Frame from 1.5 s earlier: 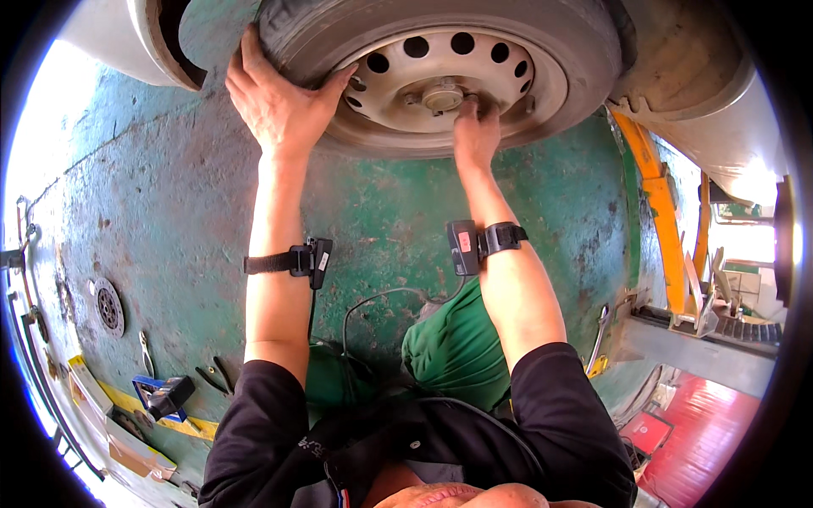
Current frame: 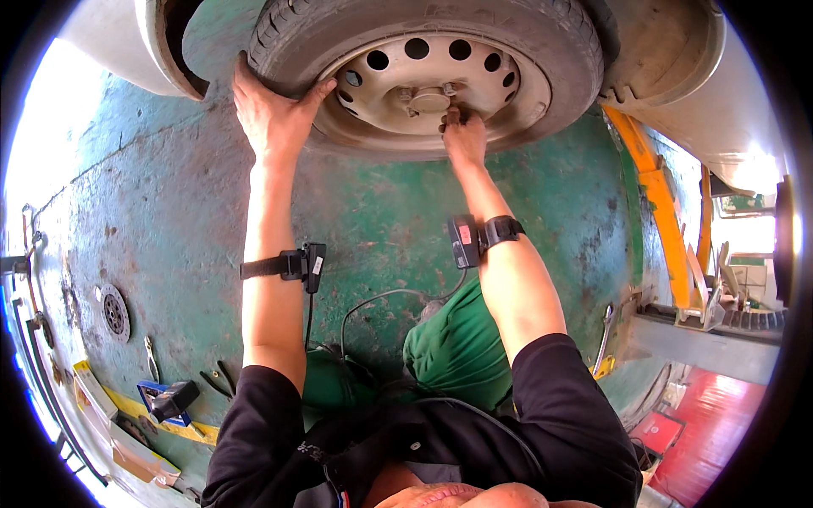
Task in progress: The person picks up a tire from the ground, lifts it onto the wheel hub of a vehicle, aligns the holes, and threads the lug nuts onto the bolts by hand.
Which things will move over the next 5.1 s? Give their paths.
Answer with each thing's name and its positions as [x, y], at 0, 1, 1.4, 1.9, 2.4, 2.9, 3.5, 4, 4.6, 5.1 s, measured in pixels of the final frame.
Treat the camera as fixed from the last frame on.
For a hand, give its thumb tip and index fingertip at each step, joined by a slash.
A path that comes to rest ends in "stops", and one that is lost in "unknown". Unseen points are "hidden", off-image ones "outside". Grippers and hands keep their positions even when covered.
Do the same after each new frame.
left hand: [329, 82]/[239, 56] [329, 115]/[276, 108] [319, 119]/[274, 118] [325, 115]/[276, 111] [329, 115]/[278, 111] [330, 117]/[270, 113] [330, 117]/[272, 113] [331, 116]/[272, 114] [331, 117]/[276, 116] [324, 117]/[265, 111]
right hand: [453, 105]/[453, 117] [475, 94]/[461, 107] [463, 93]/[459, 108] [468, 99]/[466, 106] [436, 88]/[426, 92] [439, 86]/[414, 91] [435, 90]/[415, 95] [429, 115]/[419, 121] [449, 107]/[439, 109] [455, 103]/[445, 111]

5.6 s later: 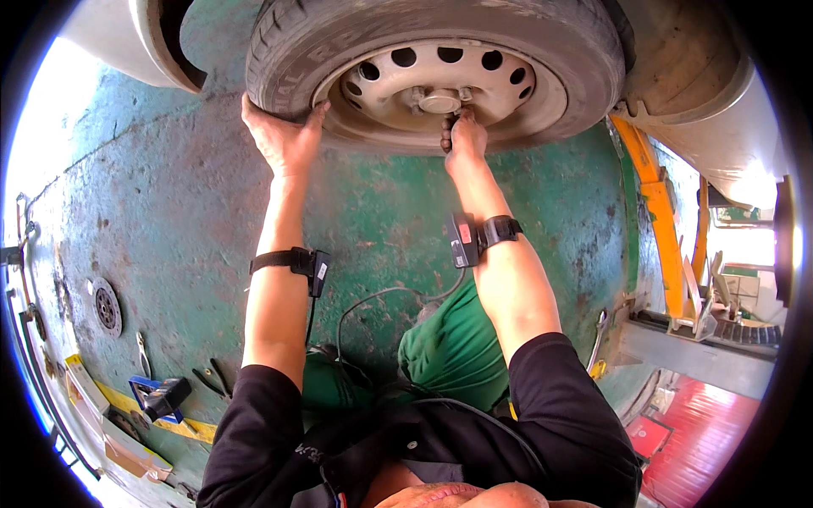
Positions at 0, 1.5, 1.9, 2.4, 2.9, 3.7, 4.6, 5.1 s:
left hand: [325, 103]/[249, 92] [337, 122]/[314, 122] [336, 121]/[309, 122] [341, 123]/[304, 128] [340, 123]/[302, 127] [341, 124]/[310, 126] [333, 124]/[298, 122] [330, 121]/[296, 123]
right hand: [468, 106]/[454, 116] [455, 119]/[473, 105] [454, 115]/[467, 112] [404, 117]/[413, 115] [423, 104]/[418, 96] [424, 105]/[415, 96] [419, 100]/[411, 98] [460, 86]/[479, 94]

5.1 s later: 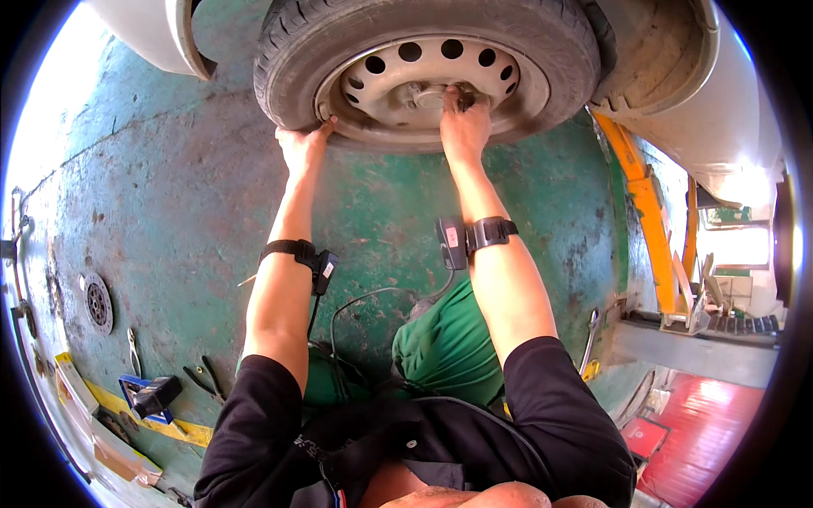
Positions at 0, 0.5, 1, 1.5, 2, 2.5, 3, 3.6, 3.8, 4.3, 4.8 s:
left hand: [328, 120]/[294, 121] [327, 119]/[271, 113] [322, 114]/[256, 100] [327, 86]/[246, 65] [319, 100]/[254, 88] [338, 76]/[250, 49] [358, 60]/[265, 22] [362, 57]/[270, 17] [362, 60]/[270, 19] [348, 65]/[263, 27] [336, 77]/[257, 43]
right hand: [453, 86]/[470, 95] [463, 94]/[468, 103] [457, 107]/[455, 109] [464, 97]/[464, 95] [462, 91]/[461, 106] [441, 87]/[455, 94] [460, 101]/[463, 106] [461, 97]/[472, 104] [445, 89]/[465, 90] [458, 92]/[467, 99] [528, 118]/[529, 121]

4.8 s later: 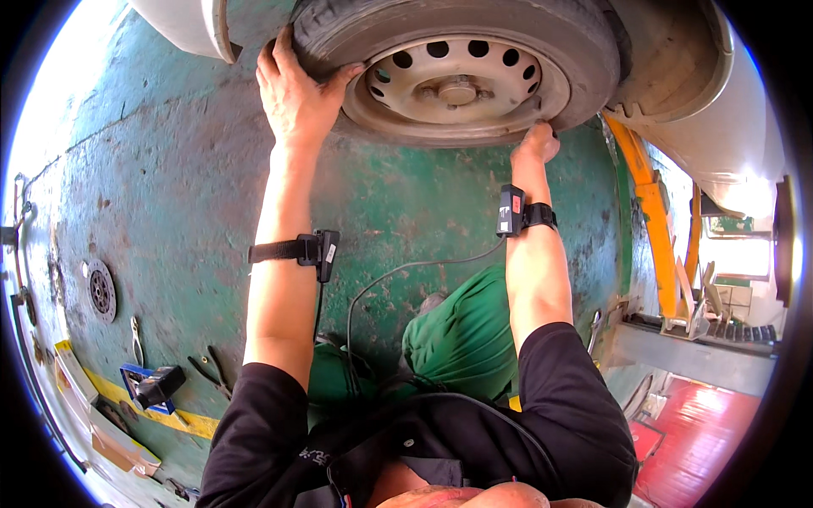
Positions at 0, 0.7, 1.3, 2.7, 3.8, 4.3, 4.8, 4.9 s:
left hand: [362, 67]/[284, 29] [351, 73]/[275, 49] [344, 86]/[275, 64] [344, 86]/[275, 63] [343, 86]/[276, 64] [334, 100]/[280, 86] [358, 72]/[273, 42] [348, 80]/[273, 53]
right hand: [542, 119]/[543, 121] [447, 106]/[454, 107] [440, 86]/[427, 85] [482, 82]/[481, 90] [477, 106]/[456, 112] [447, 104]/[438, 109] [468, 104]/[455, 110] [470, 103]/[457, 109]

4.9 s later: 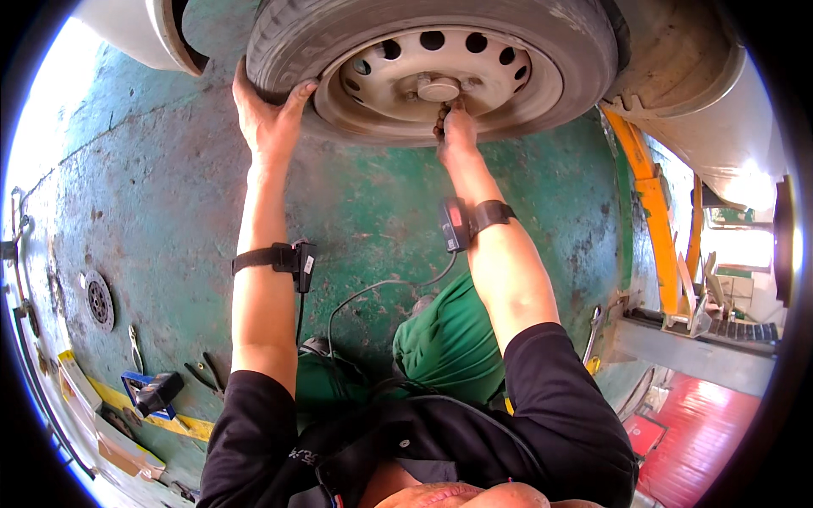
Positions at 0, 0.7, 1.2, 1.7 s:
left hand: [321, 82]/[244, 60] [324, 91]/[248, 65] [323, 102]/[261, 84] [322, 102]/[260, 85]
right hand: [459, 98]/[445, 105] [456, 76]/[447, 78] [446, 74]/[434, 79] [452, 79]/[436, 88]

